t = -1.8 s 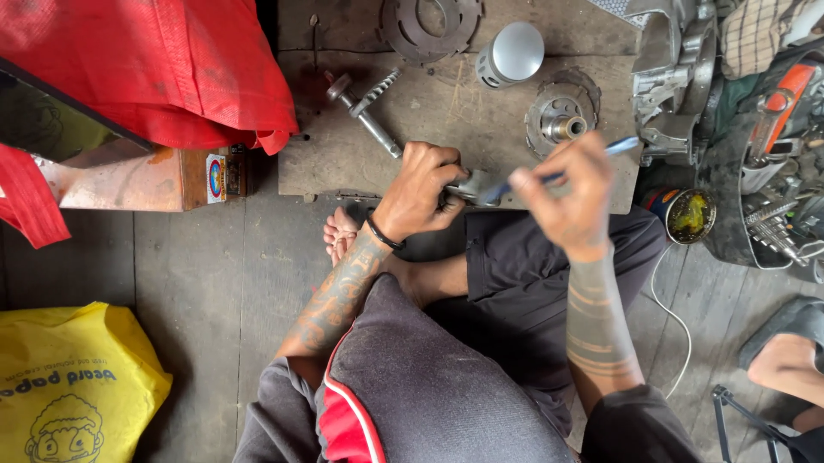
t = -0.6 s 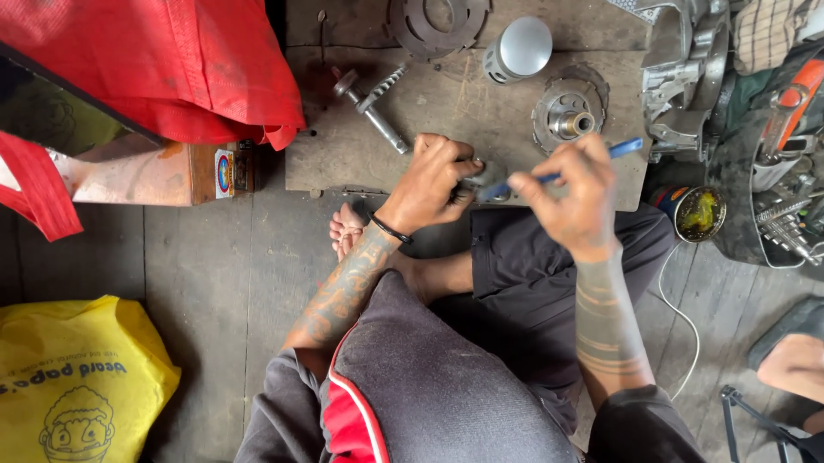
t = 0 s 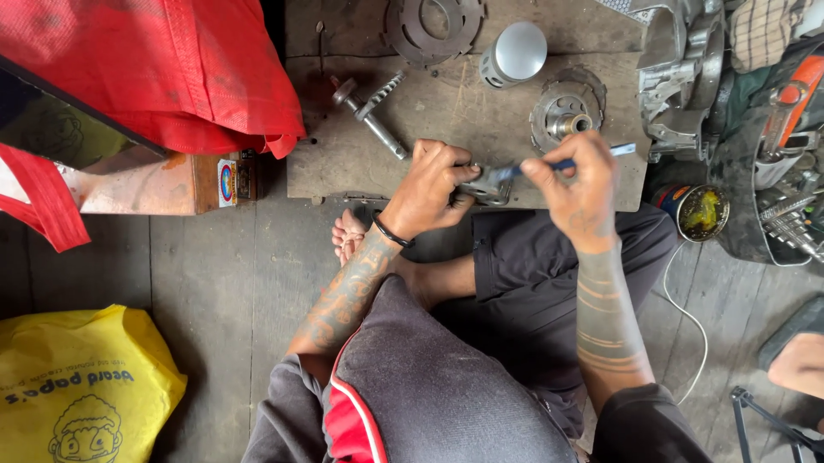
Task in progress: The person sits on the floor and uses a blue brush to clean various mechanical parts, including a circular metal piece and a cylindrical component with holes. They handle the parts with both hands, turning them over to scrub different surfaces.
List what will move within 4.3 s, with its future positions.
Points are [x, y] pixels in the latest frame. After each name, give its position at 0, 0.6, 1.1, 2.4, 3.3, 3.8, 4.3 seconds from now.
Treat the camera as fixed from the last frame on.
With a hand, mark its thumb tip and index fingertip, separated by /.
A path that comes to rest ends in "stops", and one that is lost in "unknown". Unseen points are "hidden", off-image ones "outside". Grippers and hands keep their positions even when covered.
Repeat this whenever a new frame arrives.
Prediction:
blue brush: [561, 165] [548, 182] [554, 194] [577, 166] [589, 162] [541, 179] [542, 188]
round metal drum with holes: [484, 185] [479, 182] [476, 184] [479, 185] [479, 166] [470, 148] [462, 147]
left hand: [465, 178]/[481, 171] [464, 178]/[478, 167] [456, 176]/[467, 163] [461, 179]/[469, 168] [464, 174]/[475, 140] [464, 159]/[458, 116] [454, 148]/[440, 107]
right hand: [521, 161]/[546, 166] [516, 170]/[541, 177] [547, 180]/[558, 196] [525, 163]/[551, 174] [540, 145]/[556, 167] [511, 167]/[527, 179] [515, 169]/[528, 183]

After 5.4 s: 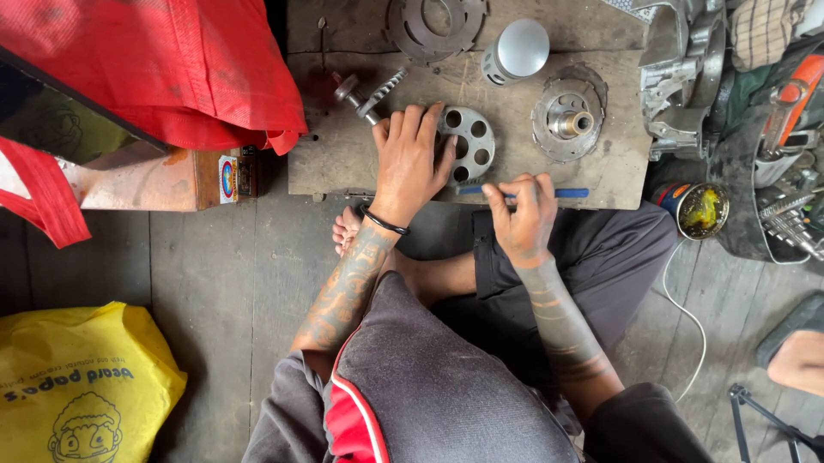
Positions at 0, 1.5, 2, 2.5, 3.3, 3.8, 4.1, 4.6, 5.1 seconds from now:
blue brush: [521, 192] [526, 200] [524, 198] [529, 200] [541, 176] [554, 163] [553, 164] [545, 184] [552, 207]
left hand: [454, 135]/[441, 103] [453, 136]/[440, 106] [454, 135]/[441, 106] [455, 137]/[441, 107] [446, 189]/[433, 125] [442, 186]/[435, 132] [441, 186]/[436, 134] [442, 184]/[447, 145] [449, 191]/[442, 172]
right hand: [486, 180]/[504, 189] [490, 186]/[504, 200] [488, 185]/[503, 197] [498, 183]/[512, 199] [503, 164]/[521, 172] [507, 150]/[525, 159] [508, 150]/[525, 160] [500, 177]/[518, 185] [532, 189]/[541, 203]

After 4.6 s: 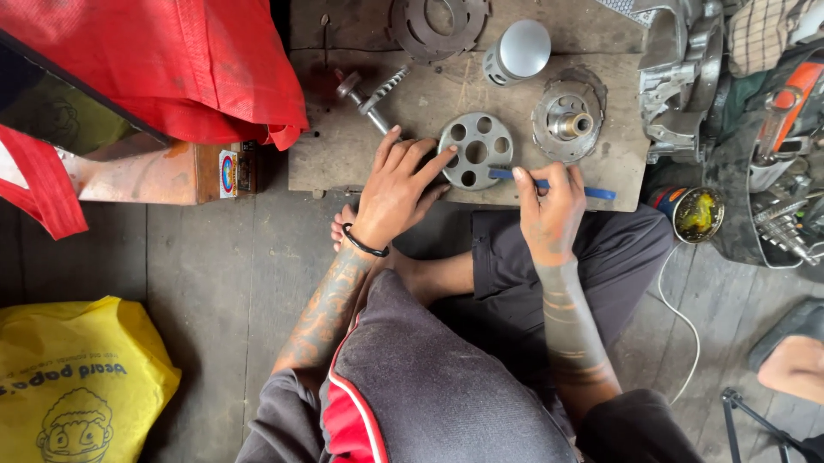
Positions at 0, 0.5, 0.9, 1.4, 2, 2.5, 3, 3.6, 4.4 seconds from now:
blue brush: [551, 184] [557, 207] [561, 195] [532, 172] [547, 174] [556, 173] [565, 161] [522, 165] [535, 190]
left hand: [448, 182]/[454, 144] [454, 190]/[448, 170] [477, 192]/[453, 180] [445, 159]/[442, 170] [448, 153]/[449, 167] [433, 149]/[442, 169] [424, 140]/[438, 162] [415, 137]/[431, 161] [498, 189]/[469, 183]
right hand: [506, 176]/[524, 185] [537, 189]/[546, 203] [569, 187]/[576, 201] [501, 155]/[518, 172] [507, 155]/[526, 178] [517, 155]/[531, 175] [535, 140]/[547, 160] [526, 150]/[529, 167] [530, 179]/[535, 187]

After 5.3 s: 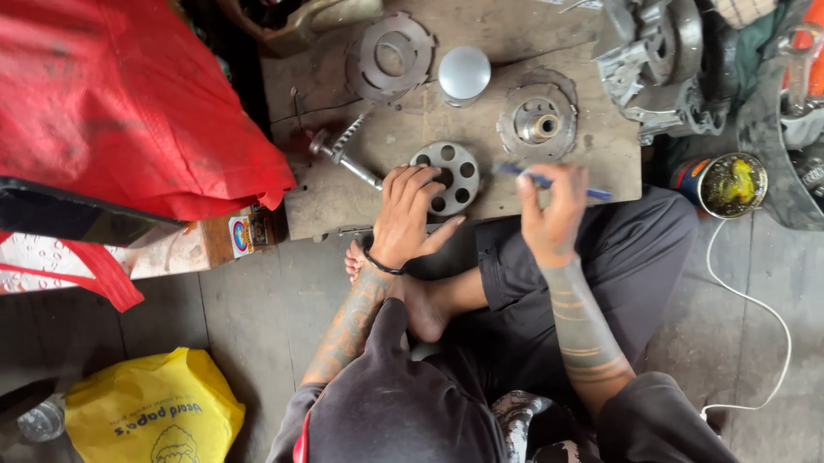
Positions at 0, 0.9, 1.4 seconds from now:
blue brush: [551, 181] [565, 145] [620, 154]
toothed metal hub with shaft: [537, 123] [525, 159] [584, 170]
left hand: [465, 217]/[442, 188] [462, 214]/[442, 176] [497, 189]/[497, 156]
right hand: [510, 177]/[525, 173] [519, 160]/[534, 137] [577, 167]/[589, 147]

